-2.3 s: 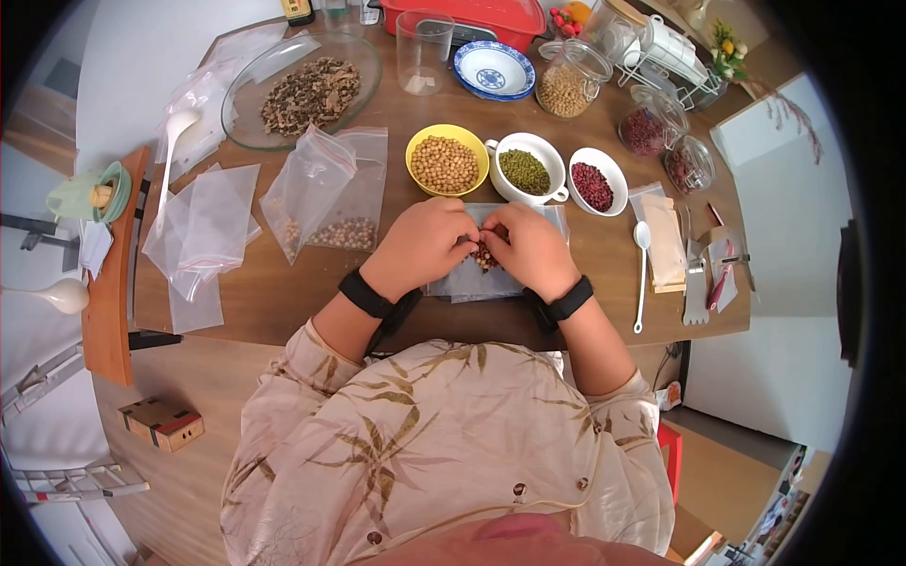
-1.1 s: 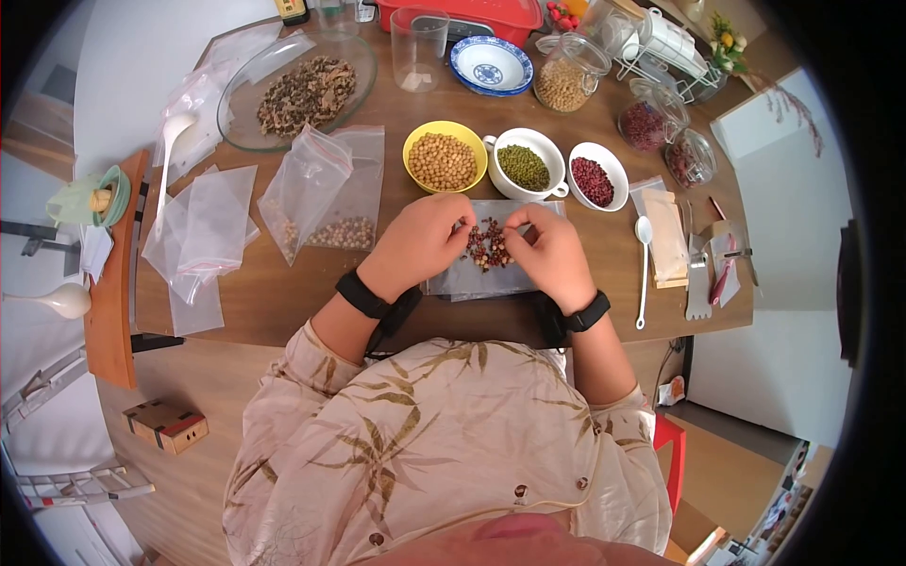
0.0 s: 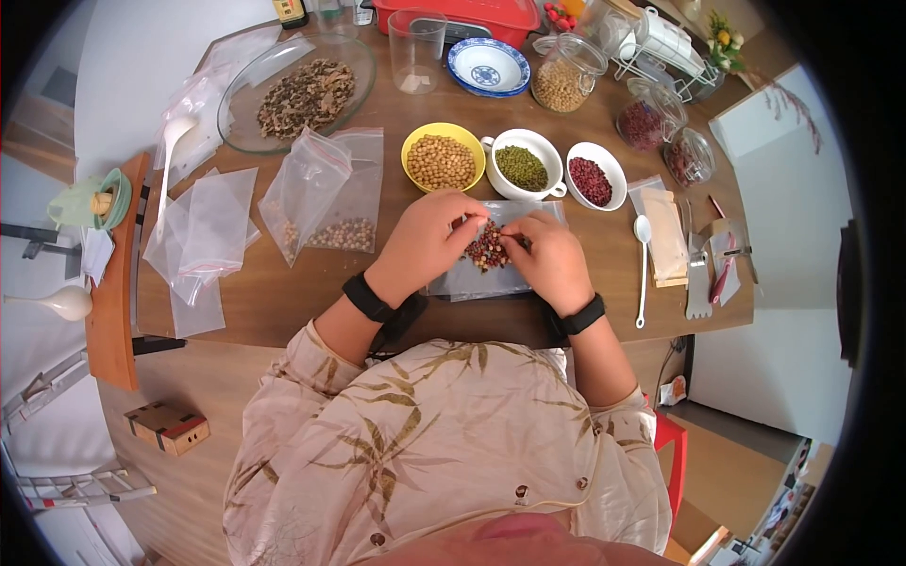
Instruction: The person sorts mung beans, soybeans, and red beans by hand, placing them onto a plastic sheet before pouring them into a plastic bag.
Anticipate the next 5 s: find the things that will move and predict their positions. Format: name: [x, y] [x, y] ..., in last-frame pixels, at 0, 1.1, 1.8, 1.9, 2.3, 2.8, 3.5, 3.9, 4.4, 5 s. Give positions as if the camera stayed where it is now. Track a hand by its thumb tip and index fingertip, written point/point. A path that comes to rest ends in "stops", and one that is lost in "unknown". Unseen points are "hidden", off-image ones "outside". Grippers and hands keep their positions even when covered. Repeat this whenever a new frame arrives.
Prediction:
left hand: [481, 225]/[483, 219] [440, 172]/[439, 140] [463, 220]/[472, 215] [462, 226]/[469, 220] [467, 224]/[468, 216] [466, 211]/[478, 212] [434, 148]/[449, 141] [400, 194]/[406, 173] unknown
right hand: [509, 241]/[511, 236] [512, 242]/[509, 233] [521, 234]/[520, 229] [527, 236]/[526, 230] [518, 245]/[516, 239] [522, 238]/[524, 235] [551, 270]/[545, 262] [621, 295]/[617, 291] [618, 412]/[582, 411] [298, 543]/[308, 533]

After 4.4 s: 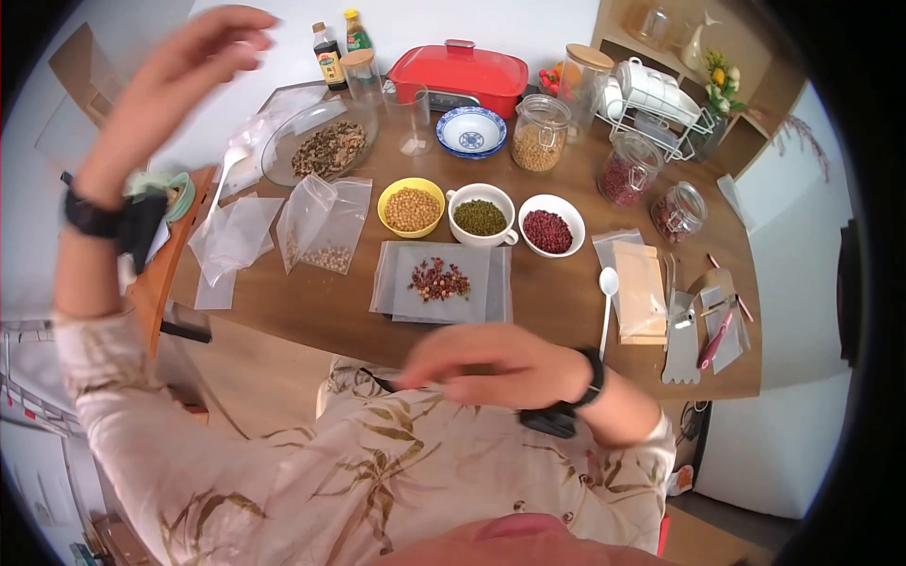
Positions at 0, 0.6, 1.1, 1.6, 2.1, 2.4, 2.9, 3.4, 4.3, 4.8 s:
pinch of yellow soybeans: hidden hidden hidden hidden hidden [433, 293] [432, 298] [424, 285] [411, 240] hidden
left hand: [248, 49]/[270, 29] [349, 307]/[357, 300] [379, 298]/[390, 290] [412, 296]/[418, 287] [420, 294]/[424, 289] [415, 300]/[427, 292] [419, 304]/[425, 300] [412, 280]/[417, 280] [404, 244]/[407, 238] [394, 276]/[403, 266]
right hand: [444, 395]/[410, 385] [195, 437]/[219, 465] [215, 424]/[232, 460] [422, 361]/[406, 358] [529, 319]/[512, 323] stops

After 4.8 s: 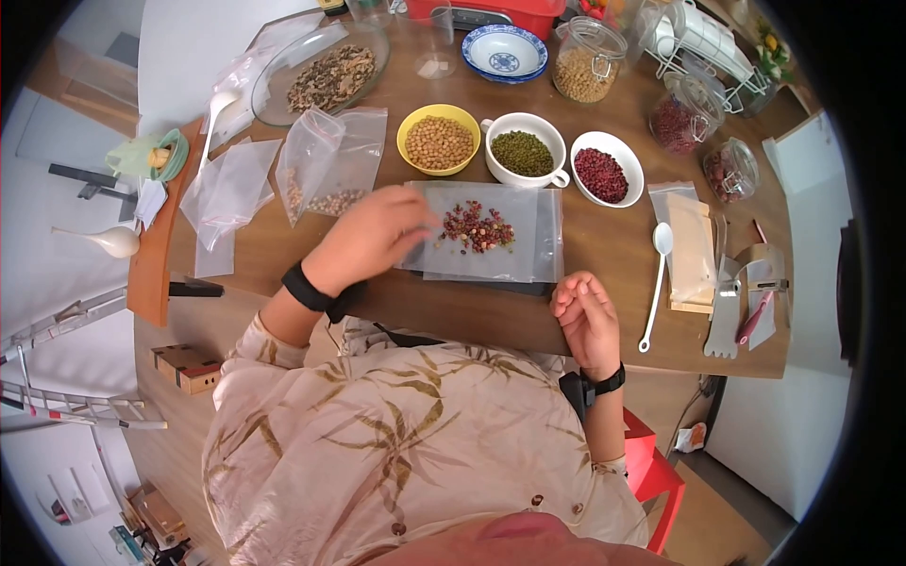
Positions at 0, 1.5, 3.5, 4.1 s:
left hand: [424, 227]/[434, 215] [429, 168]/[434, 159] [459, 166]/[468, 154] [488, 233]/[492, 228]

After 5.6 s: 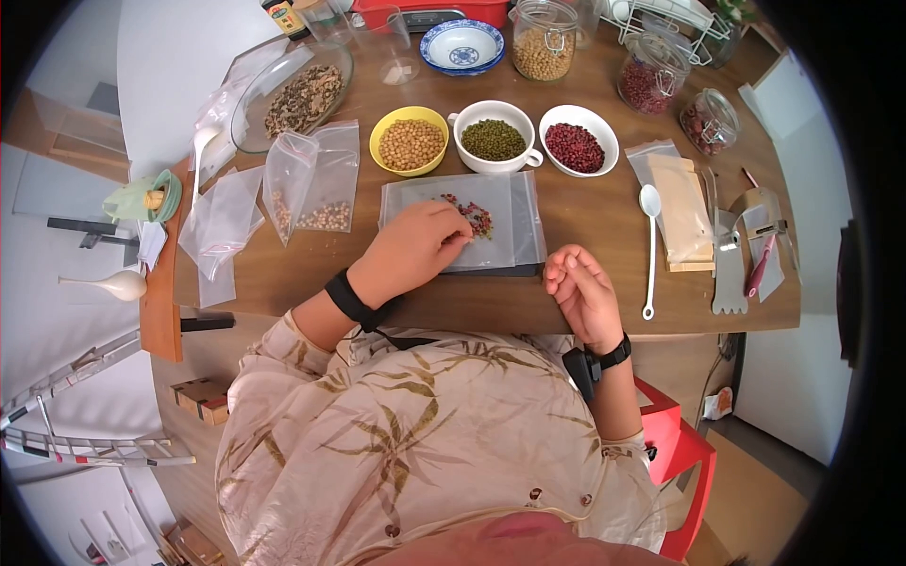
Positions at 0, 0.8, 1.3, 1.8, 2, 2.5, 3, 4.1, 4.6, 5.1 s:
small handful of red beans: hidden hidden hidden hidden hidden hidden hidden [439, 232] [461, 217] [462, 239]
left hand: [460, 240]/[461, 233] [458, 238]/[466, 222] [470, 249]/[473, 241] [480, 246]/[486, 240] [438, 182]/[441, 176] [407, 156]/[412, 145] [424, 186]/[429, 180] [428, 193]/[427, 191] stops

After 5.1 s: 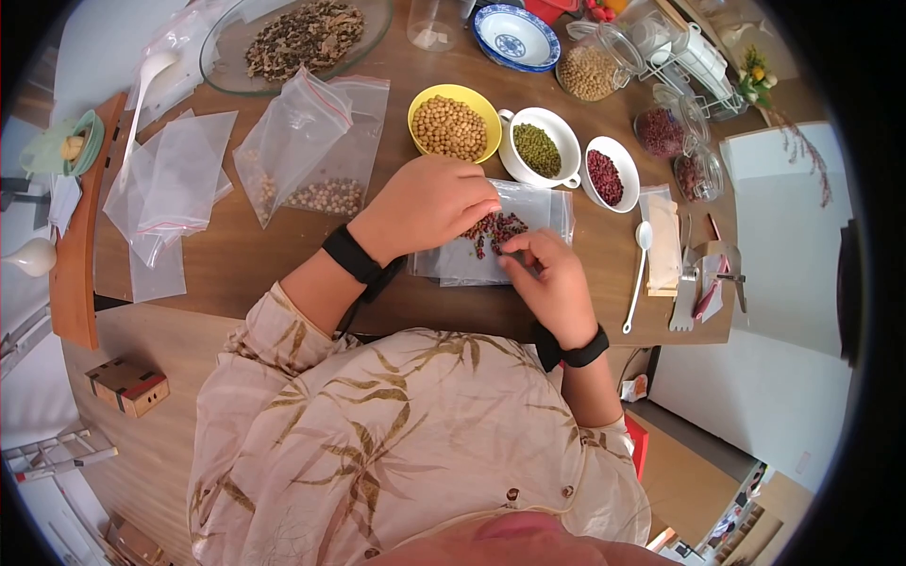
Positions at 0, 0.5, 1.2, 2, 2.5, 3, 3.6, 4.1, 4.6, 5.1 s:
small handful of red beans: [505, 253] [552, 251] [501, 246] [498, 240] [492, 241] [485, 242] [482, 242] [480, 243] [478, 246] [477, 250]
right hand: [507, 261]/[512, 252] [558, 242]/[547, 236] [506, 253]/[510, 254] [506, 249]/[500, 238] [535, 242]/[527, 236] [495, 250]/[490, 235] [507, 249]/[502, 241] [491, 250]/[486, 238] [519, 247]/[508, 242] [514, 251]/[509, 247]

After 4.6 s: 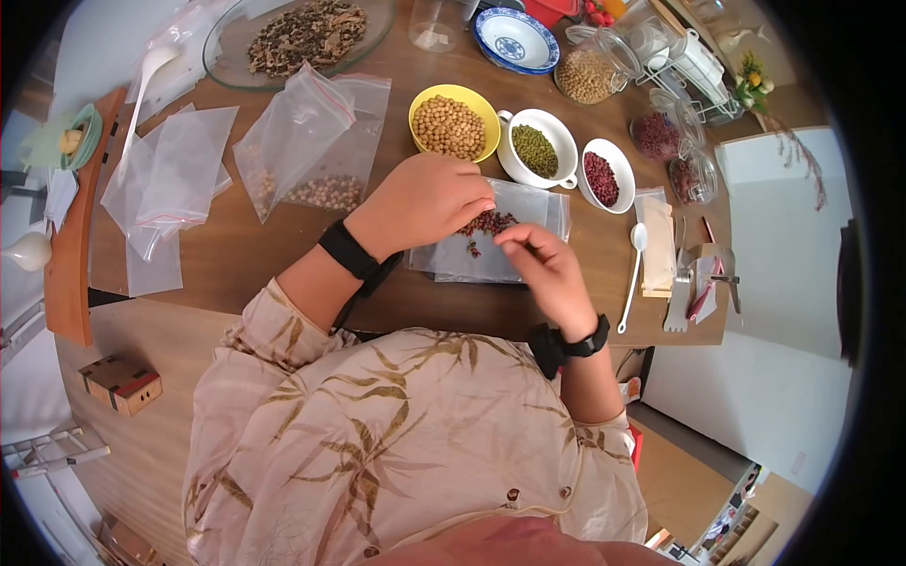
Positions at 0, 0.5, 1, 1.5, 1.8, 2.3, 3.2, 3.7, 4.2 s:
right hand: [516, 245]/[506, 240] [511, 250]/[507, 245] [475, 262]/[485, 249] [506, 249]/[501, 243] [480, 250]/[483, 233] [486, 251]/[493, 245] [628, 180]/[624, 157] [513, 245]/[511, 236] [510, 241]/[512, 235]

